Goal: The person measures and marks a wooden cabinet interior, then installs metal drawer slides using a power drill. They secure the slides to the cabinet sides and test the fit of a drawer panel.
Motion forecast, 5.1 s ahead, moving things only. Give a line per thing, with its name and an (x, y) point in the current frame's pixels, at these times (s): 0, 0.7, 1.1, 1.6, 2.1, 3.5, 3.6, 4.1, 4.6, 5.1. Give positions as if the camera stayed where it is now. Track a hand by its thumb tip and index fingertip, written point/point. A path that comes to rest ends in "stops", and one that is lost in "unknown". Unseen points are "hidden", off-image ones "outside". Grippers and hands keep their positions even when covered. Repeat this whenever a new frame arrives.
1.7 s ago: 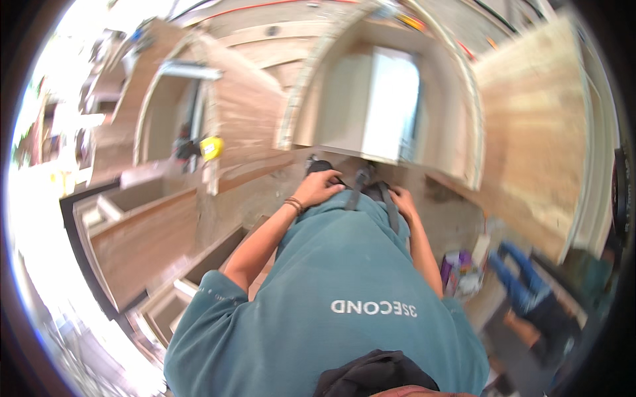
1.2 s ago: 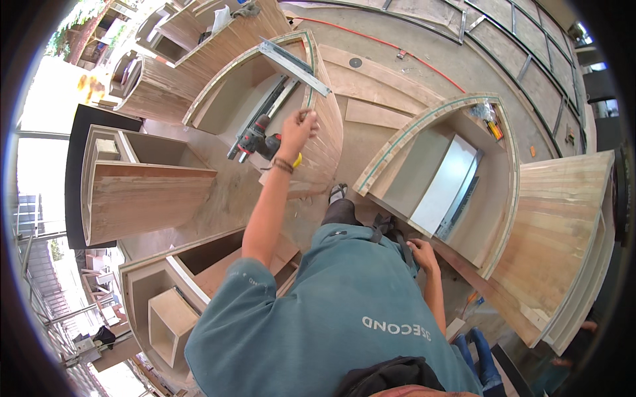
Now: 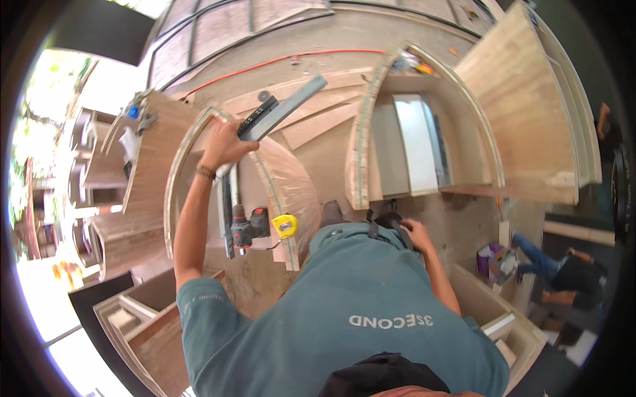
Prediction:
metal drawer slide: (281, 109) (392, 155) (388, 145) (386, 145) (389, 145) (390, 145) stops
left hand: (255, 146)/(247, 134) (401, 155)/(386, 157) (397, 147)/(378, 146) (393, 144)/(374, 139) (383, 146)/(378, 148) (384, 147)/(379, 147) (384, 146)/(379, 146) (387, 163)/(382, 155) (387, 162)/(383, 157) (390, 162)/(381, 150)
right hand: (401, 227)/(403, 222) (424, 213)/(424, 209) (431, 228)/(430, 225) (434, 226)/(433, 224) (416, 193)/(413, 194) stops

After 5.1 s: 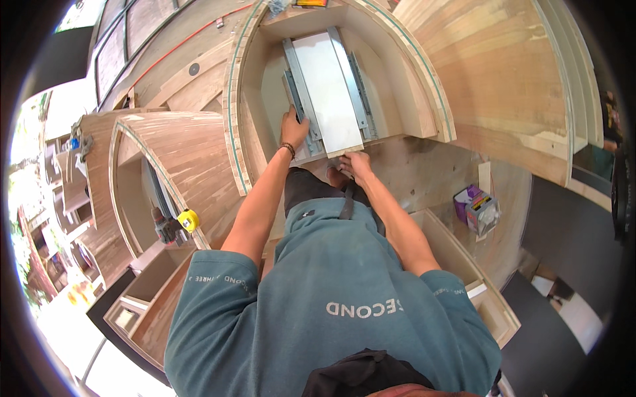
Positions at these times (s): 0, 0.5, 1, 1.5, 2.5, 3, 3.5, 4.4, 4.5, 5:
left hand: (303, 119)/(293, 107) (282, 179)/(270, 162) (207, 195)/(204, 187) (216, 207)/(214, 197) (216, 221)/(215, 213) (222, 226)/(220, 218) (222, 224)/(223, 215) (292, 172)/(314, 175) (301, 175)/(321, 180) (330, 166)/(336, 174)
right hand: (345, 151)/(343, 151) (356, 160)/(356, 163) (335, 145)/(335, 149) outside outside (288, 1)/(291, 2) outside (290, 198)/(295, 189) (298, 205)/(304, 196) (387, 236)/(391, 236)

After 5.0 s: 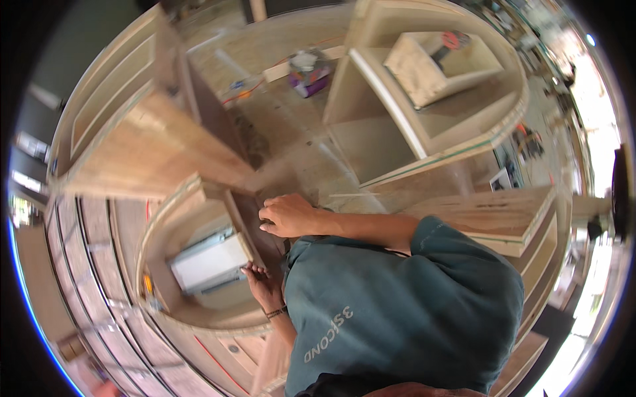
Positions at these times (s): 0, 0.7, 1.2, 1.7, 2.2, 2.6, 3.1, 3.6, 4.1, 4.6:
grey and red cordless drill: (328, 380) (328, 380) (328, 380) (328, 380) (328, 380) outside outside (249, 249) (256, 239) (262, 253)
left hand: (240, 269)/(249, 262) (236, 230)/(243, 224) (253, 301)/(255, 290) (325, 393)/(325, 385) (314, 381)/(316, 376) outside outside (231, 284)/(235, 276) (247, 265)/(247, 257) (260, 266)/(256, 260)
right hand: (266, 228)/(271, 220) (440, 41)/(442, 36) (193, 114)/(189, 84) (303, 377)/(301, 382) (301, 370)/(297, 372) (318, 388)/outside outside (250, 265)/(216, 269) (256, 249)/(230, 257) (260, 257)/(243, 263)

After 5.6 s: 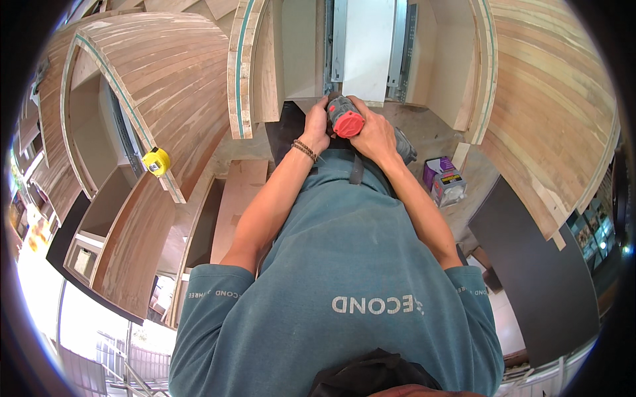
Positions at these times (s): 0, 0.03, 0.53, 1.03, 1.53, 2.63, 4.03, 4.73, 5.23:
grey and red cordless drill: (348, 118) (348, 118) (349, 119) (350, 119) (344, 118) (343, 125) (339, 107) (385, 149) (403, 151)
left hand: (325, 94)/(334, 104) (325, 94)/(334, 104) (325, 95)/(336, 102) (325, 98)/(337, 102) (307, 93)/(318, 95) (311, 95)/(320, 99) (309, 86)/(318, 90) (356, 100)/(360, 101) (383, 98)/(385, 102)
right hand: (347, 128)/(350, 98) (348, 127)/(350, 98) (349, 126)/(350, 99) (350, 126)/(351, 98) (342, 123)/(347, 98) (345, 126)/(345, 98) (346, 117)/(346, 94) (385, 160)/(392, 129) (404, 161)/(416, 134)

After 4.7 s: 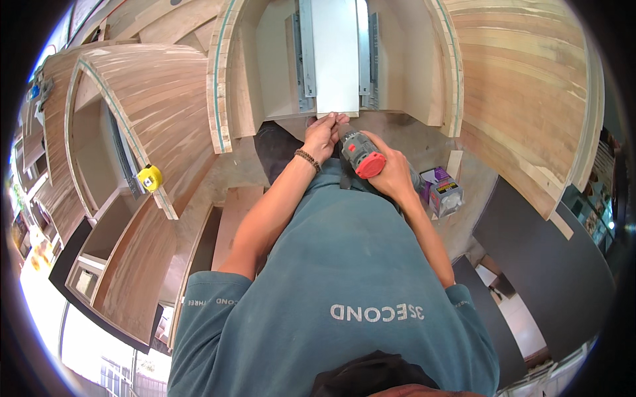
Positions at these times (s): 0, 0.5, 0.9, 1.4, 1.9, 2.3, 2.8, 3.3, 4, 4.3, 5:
grey and red cordless drill: (364, 156) (386, 155) (389, 152) (388, 150) (384, 134) (383, 130) (384, 128) (390, 132) (382, 130) stops
left hand: (331, 113)/(337, 114) (358, 108)/(361, 112) (359, 105)/(362, 108) (360, 102)/(364, 108) (366, 111)/(371, 111) (364, 111)/(369, 111) (362, 110)/(369, 112) (387, 104)/(388, 107) (372, 103)/(370, 102) (372, 101)/(369, 99) (374, 101)/(369, 96)
right hand: (360, 163)/(363, 132) (381, 163)/(389, 135) (384, 160)/(391, 132) (381, 158)/(392, 130) (381, 142)/(391, 121) (381, 138)/(389, 120) (381, 135)/(390, 118) (379, 132)/(387, 118) stops

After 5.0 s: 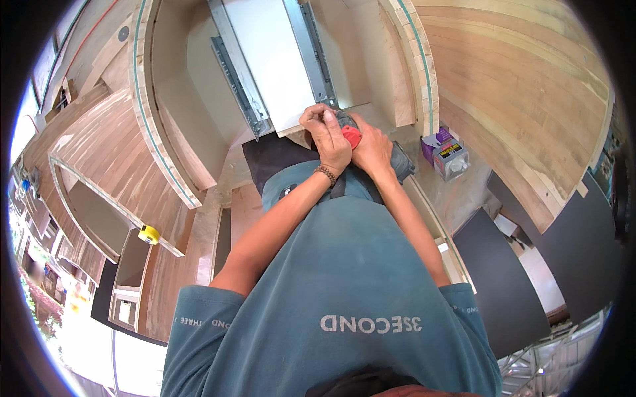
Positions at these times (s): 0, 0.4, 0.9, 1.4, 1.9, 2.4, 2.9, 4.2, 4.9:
metal drawer slide: (238, 71) (238, 71) (238, 71) (238, 71) (238, 71) (238, 71) (238, 71) (241, 66) (249, 88)
grey and red cordless drill: (349, 131) (327, 157) (283, 153) (278, 151) (277, 149) (272, 142) (357, 158) (366, 197) (368, 186)
left hand: (327, 113)/(321, 108) (249, 150)/(248, 147) (235, 153)/(242, 149) (234, 147)/(241, 145) (233, 151)/(239, 147) (225, 140)/(234, 135) (289, 84)/(281, 72) (216, 2)/(212, 2) outside
right hand: (344, 137)/(350, 115) (327, 164)/(328, 135) (286, 161)/(284, 134) (281, 157)/(282, 133) (283, 153)/(282, 133) (281, 149)/(276, 128) (353, 168)/(359, 139) (359, 206)/(373, 189) (361, 194)/(375, 176)

